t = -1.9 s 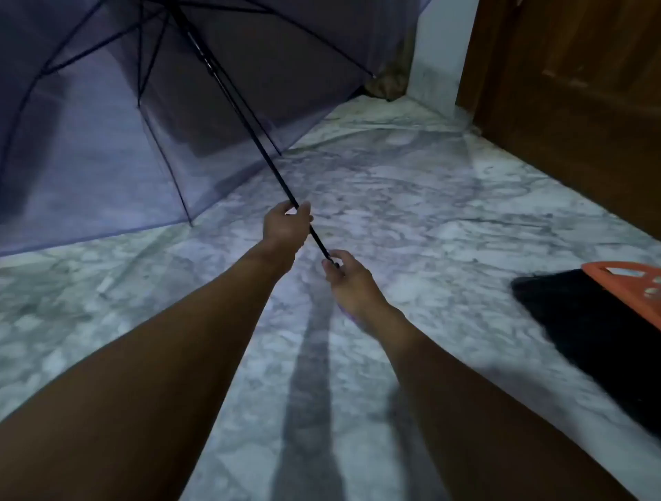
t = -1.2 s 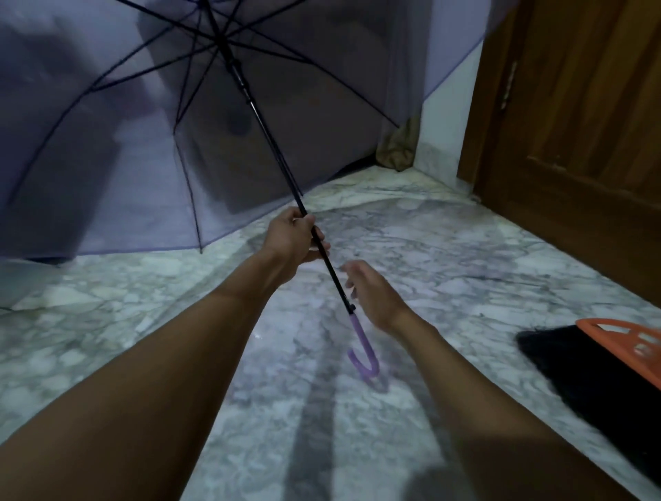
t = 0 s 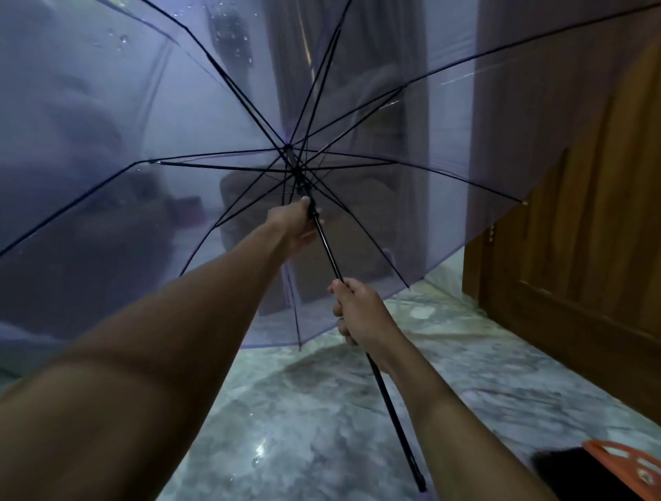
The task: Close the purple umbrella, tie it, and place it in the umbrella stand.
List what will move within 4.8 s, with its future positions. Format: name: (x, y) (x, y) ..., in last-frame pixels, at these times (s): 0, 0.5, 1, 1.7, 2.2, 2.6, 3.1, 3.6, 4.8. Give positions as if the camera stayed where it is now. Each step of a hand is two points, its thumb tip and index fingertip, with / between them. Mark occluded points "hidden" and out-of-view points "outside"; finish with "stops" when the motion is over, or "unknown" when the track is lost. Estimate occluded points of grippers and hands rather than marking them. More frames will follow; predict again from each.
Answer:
purple translucent umbrella: (312, 212) (310, 217) (322, 223) (308, 235) (287, 232) (313, 238) (295, 240) (274, 229) (281, 254)
left hand: (307, 199)/(317, 209) (308, 204)/(316, 211) (335, 241)/(335, 244) (315, 244)/(318, 246) (295, 237)/(300, 240) (329, 268)/(332, 276) (307, 258)/(308, 264) (294, 249)/(299, 252) (302, 283)/(305, 289)
right hand: (338, 280)/(327, 292) (342, 291)/(332, 317) (340, 274)/(345, 302) (317, 304)/(314, 337) (327, 327)/(326, 354) (330, 306)/(331, 320) (312, 313)/(308, 353) (324, 347)/(345, 393) (315, 347)/(336, 382)

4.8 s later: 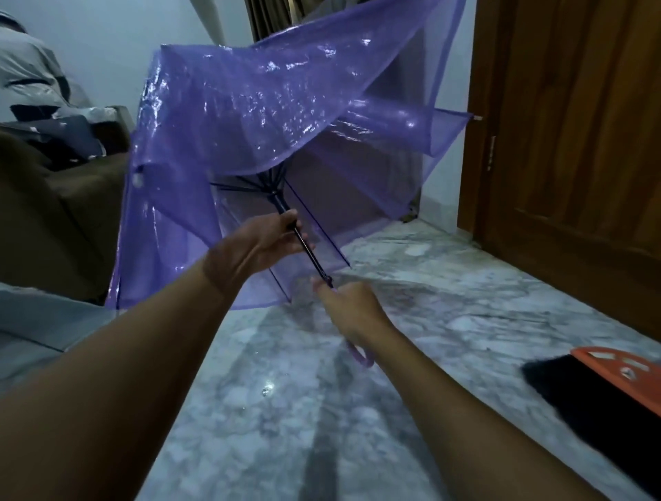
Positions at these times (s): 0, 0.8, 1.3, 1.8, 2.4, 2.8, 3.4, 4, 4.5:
purple translucent umbrella: (271, 181) (282, 174) (278, 186) (289, 173) (296, 176) (301, 179) (278, 182) (287, 182) (283, 184)
left hand: (296, 215)/(300, 220) (327, 227)/(341, 234) (329, 238)/(344, 250) (328, 233)/(341, 240) (337, 233)/(346, 242) (339, 234)/(346, 244) (318, 239)/(329, 242) (337, 242)/(343, 245) (330, 240)/(341, 247)
right hand: (314, 277)/(339, 308) (338, 265)/(356, 292) (330, 269)/(345, 299) (330, 257)/(339, 288) (342, 253)/(336, 278) (340, 256)/(334, 272) (331, 260)/(325, 281) (333, 252)/(319, 265) (331, 255)/(320, 265)

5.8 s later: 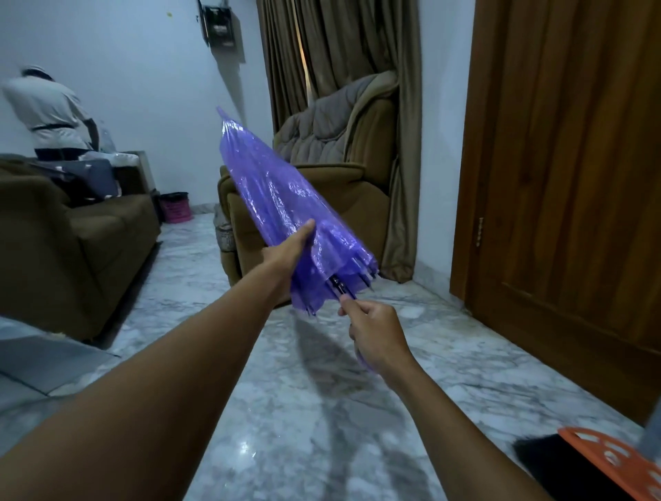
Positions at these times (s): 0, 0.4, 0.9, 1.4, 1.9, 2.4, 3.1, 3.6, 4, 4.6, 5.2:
purple translucent umbrella: (290, 212) (292, 219) (293, 221) (306, 229) (312, 208) (307, 226) (307, 245) (318, 249) (302, 239) (300, 16) outside
left hand: (313, 220)/(293, 246) (318, 246)/(311, 250) (320, 253)/(313, 246) (342, 262)/(331, 255) (339, 215)/(333, 229) (323, 235)/(316, 244) (332, 250)/(327, 256) (347, 247)/(289, 248) (340, 267)/(340, 246) (332, 40)/(332, 47) outside
right hand: (343, 293)/(338, 317) (346, 305)/(340, 328) (357, 263)/(382, 242) (343, 310)/(354, 276) (334, 309)/(348, 282) (309, 294)/(358, 226) (302, 317)/(332, 287) (343, 315)/(347, 314) (365, 296)/(367, 286) outside outside

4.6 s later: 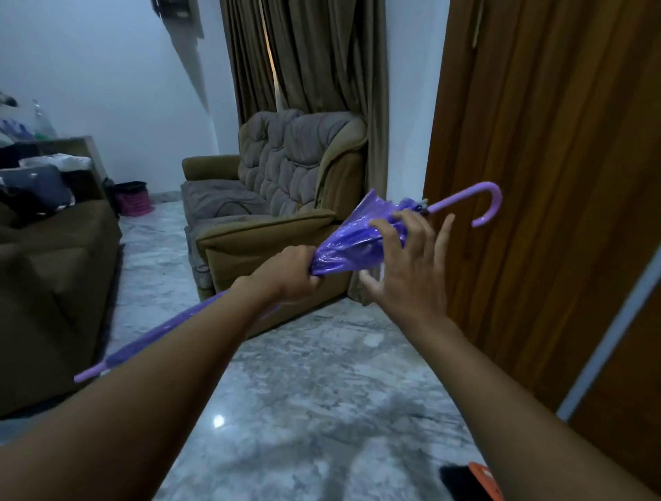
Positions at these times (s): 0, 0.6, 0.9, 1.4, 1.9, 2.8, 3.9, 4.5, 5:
purple translucent umbrella: (294, 271) outside outside hidden hidden hidden hidden hidden hidden
left hand: (318, 275)/(317, 271) outside outside unknown
right hand: (362, 266)/(383, 218) outside outside unknown

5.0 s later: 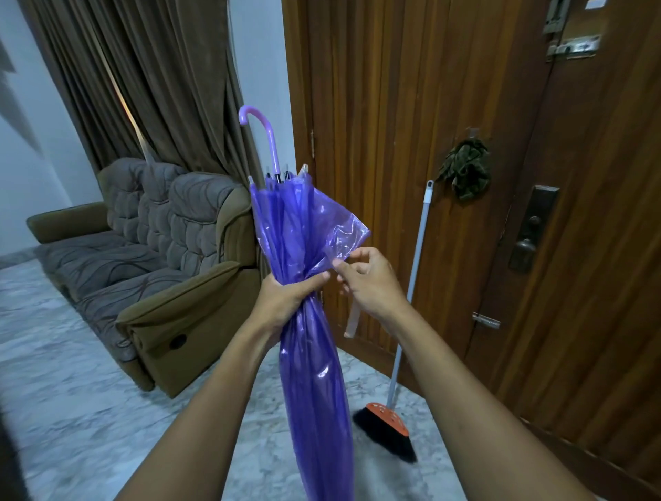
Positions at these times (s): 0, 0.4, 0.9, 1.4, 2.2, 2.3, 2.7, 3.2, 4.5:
purple translucent umbrella: (303, 305) (299, 309) (291, 307) (291, 310) (291, 313) (290, 313) (288, 315) (287, 315) (319, 310)
left hand: (326, 277)/(318, 267) (308, 263)/(309, 278) (296, 259)/(302, 277) (302, 266)/(307, 278) (299, 264)/(304, 279) (300, 264)/(306, 278) (298, 270)/(303, 286) (296, 268)/(303, 284) (318, 257)/(317, 260)
right hand: (334, 260)/(346, 257) (342, 263)/(334, 274) (324, 253)/(317, 251) (325, 259)/(329, 260) (335, 265)/(331, 251) (326, 270)/(326, 250) (339, 257)/(329, 265) (343, 273)/(330, 277) (321, 264)/(322, 267)

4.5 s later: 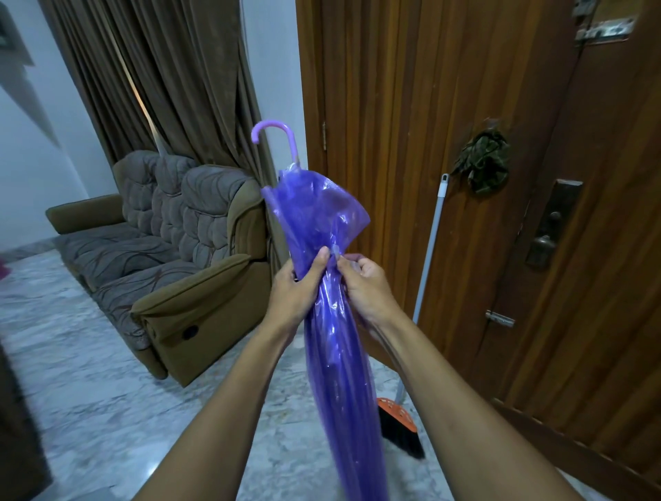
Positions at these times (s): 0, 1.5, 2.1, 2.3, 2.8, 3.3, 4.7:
purple translucent umbrella: (330, 305) (329, 313) (323, 315) (320, 314) (317, 314) (317, 306) (308, 303)
left hand: (330, 251)/(329, 254) (320, 271)/(323, 271) (324, 299)/(324, 292) (320, 301)/(323, 285) (321, 285)/(317, 279) (330, 292)/(312, 263) (315, 279)/(319, 259)
right hand: (333, 258)/(334, 261) (336, 259)/(343, 266) (330, 257)/(339, 263) (331, 263)/(340, 274) (329, 258)/(339, 265) (326, 253)/(334, 258) (319, 256)/(316, 259)

